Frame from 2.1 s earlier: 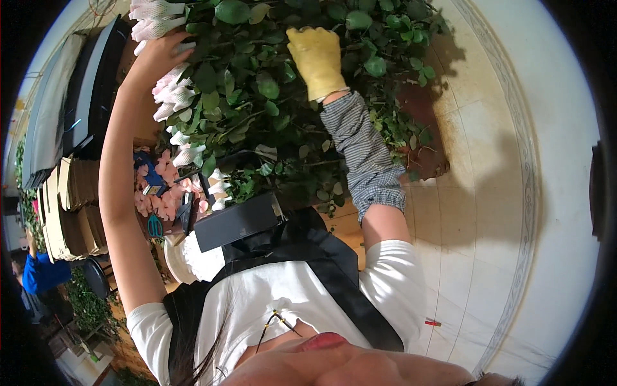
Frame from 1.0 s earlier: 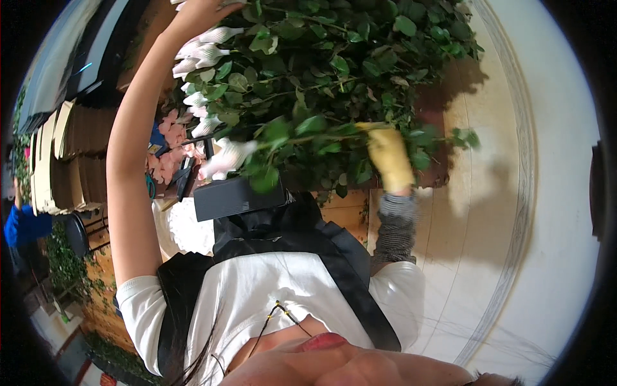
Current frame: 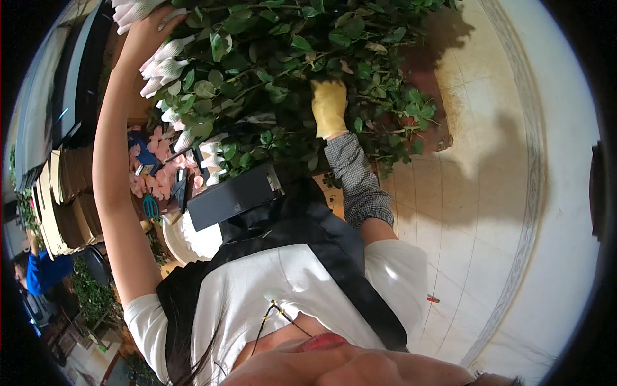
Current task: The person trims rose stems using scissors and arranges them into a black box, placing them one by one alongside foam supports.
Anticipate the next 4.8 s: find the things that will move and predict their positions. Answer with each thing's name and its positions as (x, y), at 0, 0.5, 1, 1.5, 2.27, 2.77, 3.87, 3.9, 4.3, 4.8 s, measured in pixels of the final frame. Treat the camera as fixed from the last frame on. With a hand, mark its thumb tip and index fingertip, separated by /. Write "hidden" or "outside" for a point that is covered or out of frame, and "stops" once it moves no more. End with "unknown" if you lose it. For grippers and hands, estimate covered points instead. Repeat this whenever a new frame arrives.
black corrugated bouquet wrapper: (233, 196) (233, 196) (233, 196) (233, 196) (233, 196) (233, 196) (233, 196) (233, 196) (231, 198) (208, 203)
pink rose with leafy stem: hidden hidden hidden (265, 7) (334, 60) (279, 126) hidden hidden hidden hidden
left hand: (170, 22)/(166, 13) (176, 25)/(172, 17) (180, 15)/outside (172, 10)/outside (157, 124)/(155, 120) (220, 158)/(224, 144) (228, 163)/(224, 165) (228, 162)/(224, 164) (230, 161)/(225, 148) (207, 170)/(206, 161)
right hand: (315, 91)/(315, 84) (302, 35)/(308, 18) (299, 11)/outside (302, 9)/outside (395, 86)/(391, 64) (311, 121)/(306, 113) (279, 151)/(273, 140) (268, 160)/(258, 151) (221, 142)/(199, 123) (213, 156)/(196, 140)

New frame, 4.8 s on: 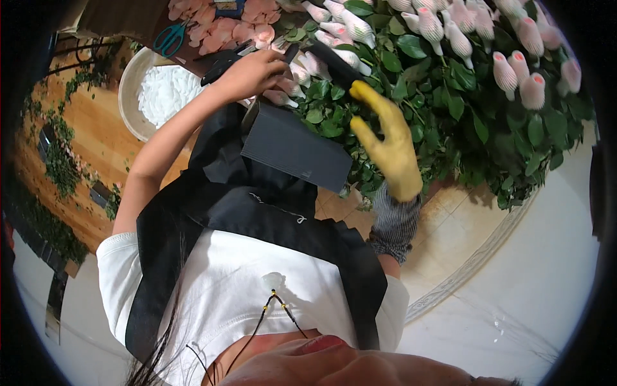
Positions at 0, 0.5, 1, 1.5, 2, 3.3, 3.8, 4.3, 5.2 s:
white foam net sleeve: (279, 97) (279, 99) (284, 102) (246, 70) hidden hidden hidden hidden hidden
white foam net sleeve: (289, 87) (289, 87) (289, 87) (289, 87) (272, 55) hidden hidden hidden hidden
white foam net sleeve: (310, 64) (310, 64) (310, 64) (310, 64) (310, 64) (310, 64) (323, 70) (258, 45) hidden
left hand: (278, 76)/(286, 67) (279, 104)/(263, 96) (284, 104)/(269, 97) (241, 65)/(234, 70) (258, 65)/(258, 62) (293, 58)/(285, 54) (310, 72)/(303, 65) (259, 45)/(258, 44) (305, 69)/(290, 64)
right hand: (350, 121)/(355, 86) (299, 112)/(305, 112) (302, 115)/(311, 116) (307, 109)/(318, 108) (309, 106)/(319, 105) (321, 95)/(329, 98) (334, 97)/(343, 90) (330, 84)/(342, 70) (335, 87)/(344, 75)

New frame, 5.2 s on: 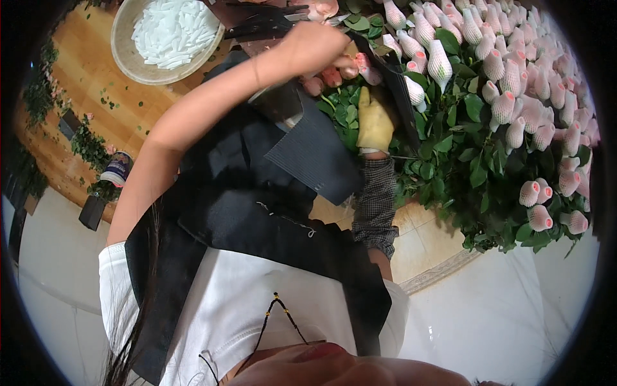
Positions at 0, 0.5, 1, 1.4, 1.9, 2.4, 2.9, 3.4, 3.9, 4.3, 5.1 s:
pink rose with leafy stem: (348, 71) (348, 71) (346, 69) (355, 84) (350, 86) (347, 89) (350, 88) (351, 79) (349, 69) stops
coral pink rose head: (331, 76) (331, 76) (331, 76) (331, 76) (331, 76) (331, 76) (331, 76) (331, 76) (331, 76) (344, 94) (218, 42)
white foam net sleeve: (368, 70) (251, 23) hidden hidden hidden hidden hidden hidden hidden hidden hidden
left hand: (350, 63)/(335, 49) (236, 22)/(228, 25) (274, 49)/(273, 41) (335, 73)/(338, 70) (331, 93)/(334, 90) (333, 87)/(340, 77) (348, 88)/(343, 77) (333, 43)/(330, 38) (319, 61)/(322, 60) (325, 97)/(349, 84) (212, 59)/(213, 45)
right hand: (365, 87)/(378, 79) (363, 93)/(374, 82) (342, 81)/(355, 85) (351, 97)/(356, 81) (347, 97)/(359, 89) (349, 101)/(359, 89) (346, 102)/(355, 93) (348, 98)/(356, 87) (339, 96)/(346, 95) (345, 110)/(347, 105) (337, 107)/(342, 98)

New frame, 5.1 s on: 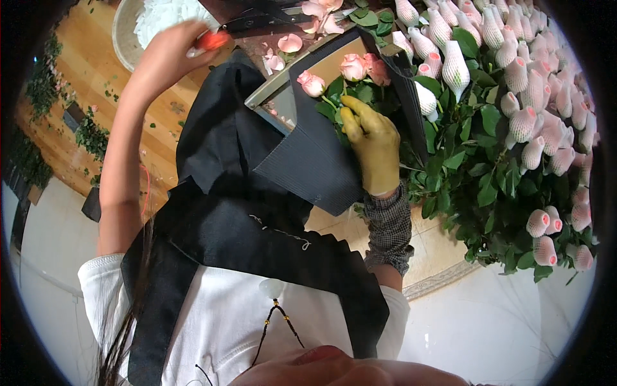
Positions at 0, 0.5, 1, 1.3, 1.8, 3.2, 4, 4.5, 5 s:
pink rose with leafy stem: (312, 84) (330, 103) (338, 100) (343, 96) (342, 93) hidden hidden hidden hidden
left hand: (206, 59)/(207, 43) (229, 74)/(232, 57) (306, 81)/(309, 75) (331, 85)/(332, 85) (332, 87)/(328, 88) (321, 92)/(320, 83) (309, 84)/(319, 75) (303, 73)/(315, 66) (403, 149)/(426, 148)
right hand: (340, 109)/(346, 99) (335, 110)/(337, 99) (339, 115)/(337, 108) (340, 114)/(339, 106) (340, 111)/(337, 102) (332, 98)/(341, 95) (343, 82)/(352, 66) (333, 67)/(339, 56) (419, 200)/(441, 191)

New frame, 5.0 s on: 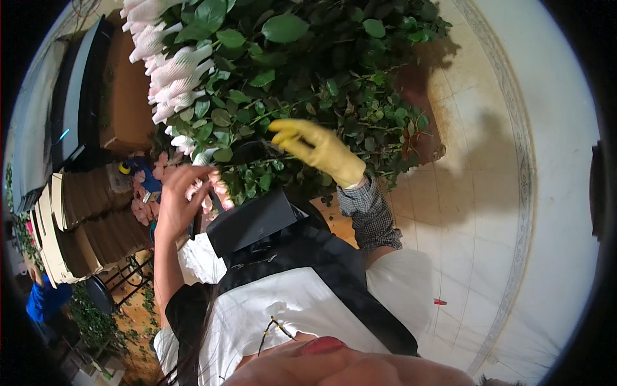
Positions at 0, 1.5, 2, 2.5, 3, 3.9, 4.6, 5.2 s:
pink rose with leafy stem: hidden (331, 104) (332, 111) (287, 173) (292, 171) (274, 173) hidden hidden
white foam net sleeve: hidden hidden (267, 121) (242, 184) hidden hidden hidden hidden
left hand: (209, 182)/(209, 166) (228, 110)/(222, 94) (219, 151)/(210, 131) (194, 211)/(196, 204) (233, 219)/(213, 196) (220, 191)/(216, 187) (232, 199)/(229, 190) (238, 201)/(234, 188)
right hand: (286, 145)/(275, 124) (371, 94)/(363, 77) (396, 104)/(394, 90) (369, 142)/(355, 131) (361, 149)/(349, 144) (338, 144)/(338, 134) (241, 187)/(243, 179) (237, 168)/(241, 165)

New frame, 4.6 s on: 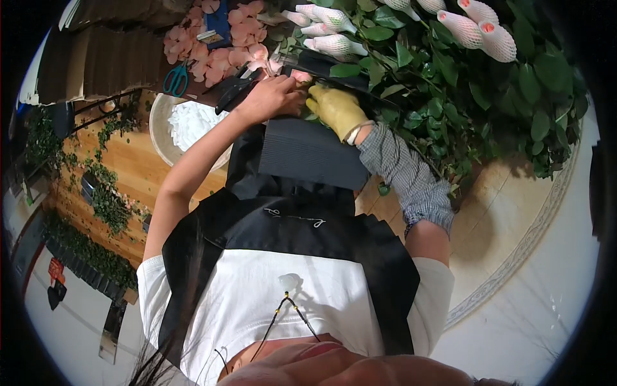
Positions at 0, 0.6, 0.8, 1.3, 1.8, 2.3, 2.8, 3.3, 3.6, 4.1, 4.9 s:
left hand: (294, 106)/(298, 94) (297, 111)/(303, 96) (296, 88)/(291, 77) (307, 80)/(298, 65) (306, 79)/(298, 65) (268, 64)/(268, 60) (271, 75)/(269, 74) (304, 75)/(284, 69) (283, 66)/(275, 74) (312, 92)/(308, 92) (325, 94)/(320, 88)
right hand: (310, 101)/(316, 94) (322, 81)/(325, 79) (323, 86)/(322, 73) (324, 79)/(329, 69) (314, 74)/(320, 70) (315, 80)/(316, 73) (316, 90)/(317, 70) (308, 98)/(312, 90) (308, 103)/(317, 90) (334, 71)/(335, 41) unknown

